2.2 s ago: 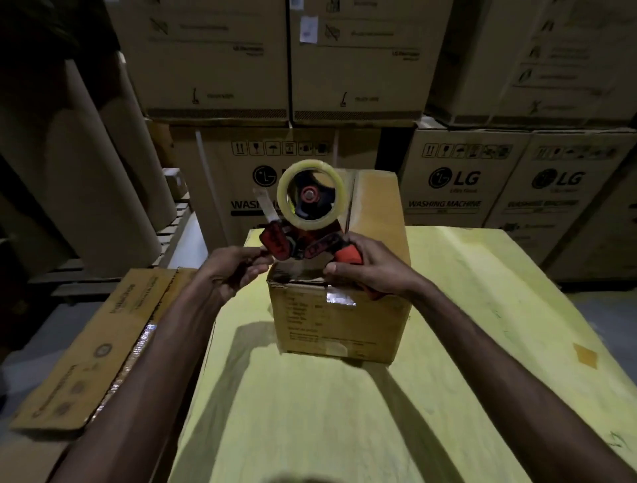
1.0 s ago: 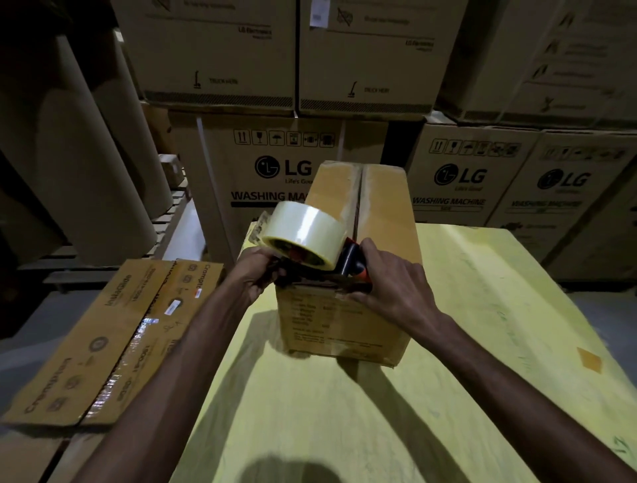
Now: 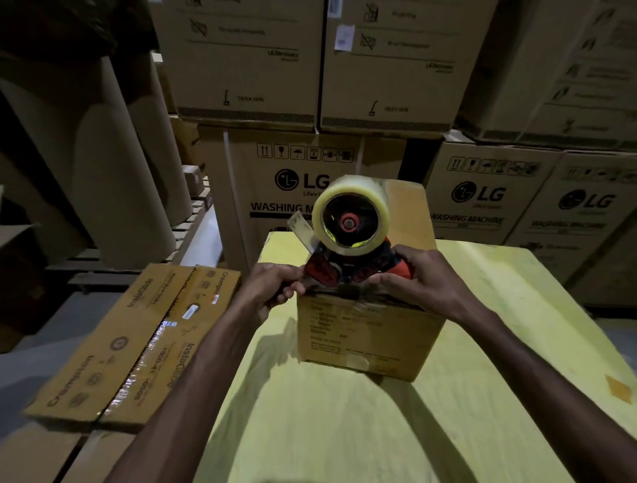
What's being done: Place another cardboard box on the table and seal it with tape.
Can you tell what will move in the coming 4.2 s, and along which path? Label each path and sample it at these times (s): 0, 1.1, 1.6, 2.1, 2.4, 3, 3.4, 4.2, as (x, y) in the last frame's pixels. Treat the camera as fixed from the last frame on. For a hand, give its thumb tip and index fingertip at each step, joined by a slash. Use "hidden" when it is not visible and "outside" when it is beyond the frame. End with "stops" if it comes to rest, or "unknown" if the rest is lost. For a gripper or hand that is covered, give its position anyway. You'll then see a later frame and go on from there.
red tape dispenser with clear tape roll: (349, 246) (411, 269) (415, 269) (430, 280) (426, 282) (427, 289) (429, 302) (418, 293)
left hand: (298, 274)/(304, 278) (292, 277)/(293, 286) (289, 268)/(289, 278) (295, 268)/(295, 278) (294, 285)/(295, 294) (295, 306)/(299, 306) (282, 324)/(276, 321) (370, 330)/(357, 297)
right hand: (374, 275)/(381, 266) (439, 299)/(436, 278) (440, 297)/(439, 281) (444, 306)/(442, 286) (443, 310)/(439, 289) (440, 319)/(437, 298) (442, 332)/(442, 313) (445, 328)/(443, 306)

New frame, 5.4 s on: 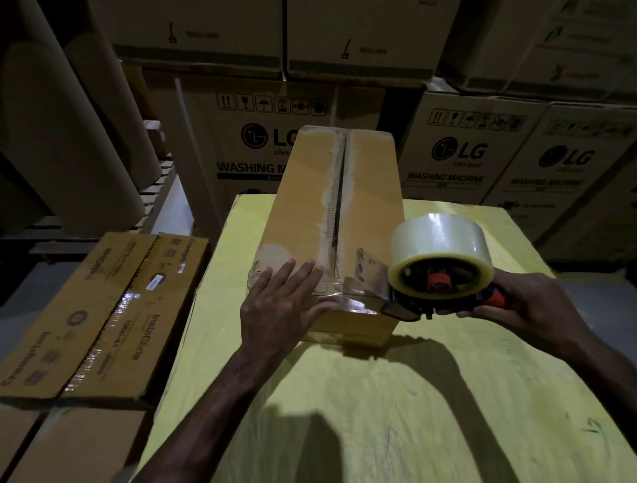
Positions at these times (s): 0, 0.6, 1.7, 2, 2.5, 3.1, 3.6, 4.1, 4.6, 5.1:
red tape dispenser with clear tape roll: (438, 282) (461, 275) (517, 285) (513, 290) (510, 294) (460, 311) (430, 321) (425, 324) (419, 379) (454, 385)
small cardboard box with torn seam: (333, 234) (344, 234) (359, 229) (366, 235) (364, 232) (359, 220) (351, 217) (346, 215) (340, 219) (339, 218)
left hand: (332, 298)/(314, 267) (377, 312)/(374, 272) (381, 307)/(376, 268) (431, 312)/(415, 262) (408, 302)/(400, 259) (388, 297)/(383, 253) (373, 304)/(381, 256) (371, 309)/(382, 263) (372, 303)/(386, 251) (368, 307)/(387, 250)
right hand: (471, 306)/(472, 287) (490, 299)/(484, 274) (548, 309)/(536, 288) (534, 313)/(531, 295) (514, 312)/(514, 310) (463, 335)/(475, 334) (441, 354)/(449, 343) (424, 372)/(447, 368) (437, 401)/(448, 410) (442, 411)/(440, 440)

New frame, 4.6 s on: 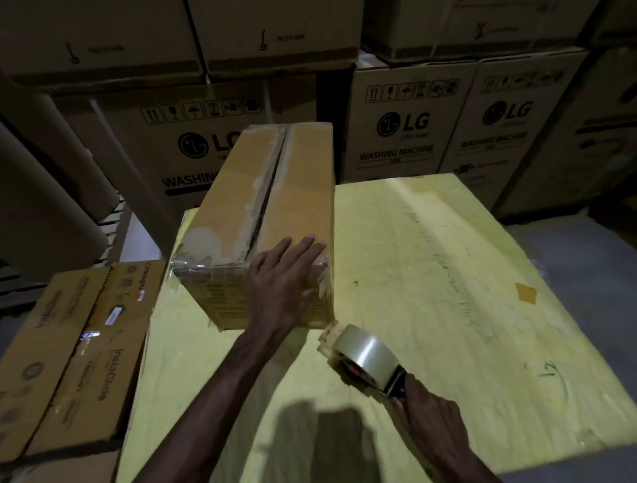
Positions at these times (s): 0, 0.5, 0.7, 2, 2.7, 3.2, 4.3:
red tape dispenser with clear tape roll: (366, 364) (406, 360) (410, 371) (362, 375) stops
left hand: (315, 297)/(315, 243) (310, 302)/(315, 242) (285, 296)/(281, 247) (214, 276)/(205, 266) (182, 281)/(202, 240) (205, 284)/(208, 231) (256, 268)/(239, 245)
right hand: (389, 381)/(405, 386) (402, 388)/(404, 416) (400, 410)/(402, 419) (278, 273)/(282, 258) (326, 290)/(288, 225) (300, 286)/(283, 228) (306, 253)/(309, 234)

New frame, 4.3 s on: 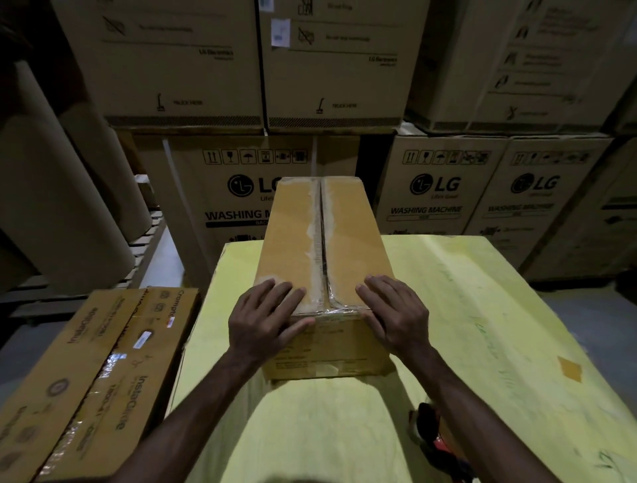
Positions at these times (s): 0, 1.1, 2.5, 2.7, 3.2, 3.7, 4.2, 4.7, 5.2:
red tape dispenser with clear tape roll: (434, 438) (434, 438) (504, 459) (504, 452) (502, 460) stops
small cardboard box with torn seam: (323, 271) (335, 319) (343, 343) (349, 344) (322, 338) (304, 330) (289, 336) (305, 305) (333, 303)
left hand: (310, 312)/(296, 288) (306, 376)/(260, 349) (365, 372)/(355, 321) (379, 407)/(361, 345) (276, 418)/(264, 390) (175, 332)/(147, 310) (345, 427)/(304, 376) (272, 298)/(232, 268) (287, 344)/(261, 310)
right hand: (360, 303)/(362, 285) (421, 343)/(429, 326) outside (501, 439)/(532, 457) (375, 352)/(381, 327) (241, 431)/(246, 424) (408, 273)/(420, 259) (410, 368)/(426, 346) (319, 388)/(334, 382)

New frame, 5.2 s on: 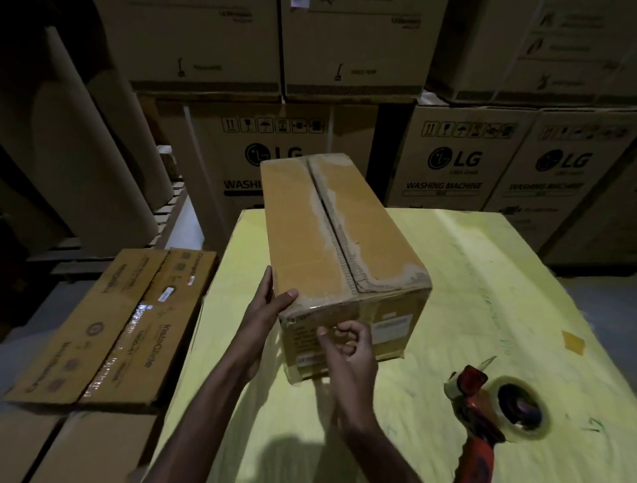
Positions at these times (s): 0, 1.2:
small cardboard box with torn seam: (338, 259) (494, 195)
left hand: (294, 291)/(272, 263) (451, 245)/(401, 174)
right hand: (321, 330)/(335, 326) (548, 282)/(549, 237)

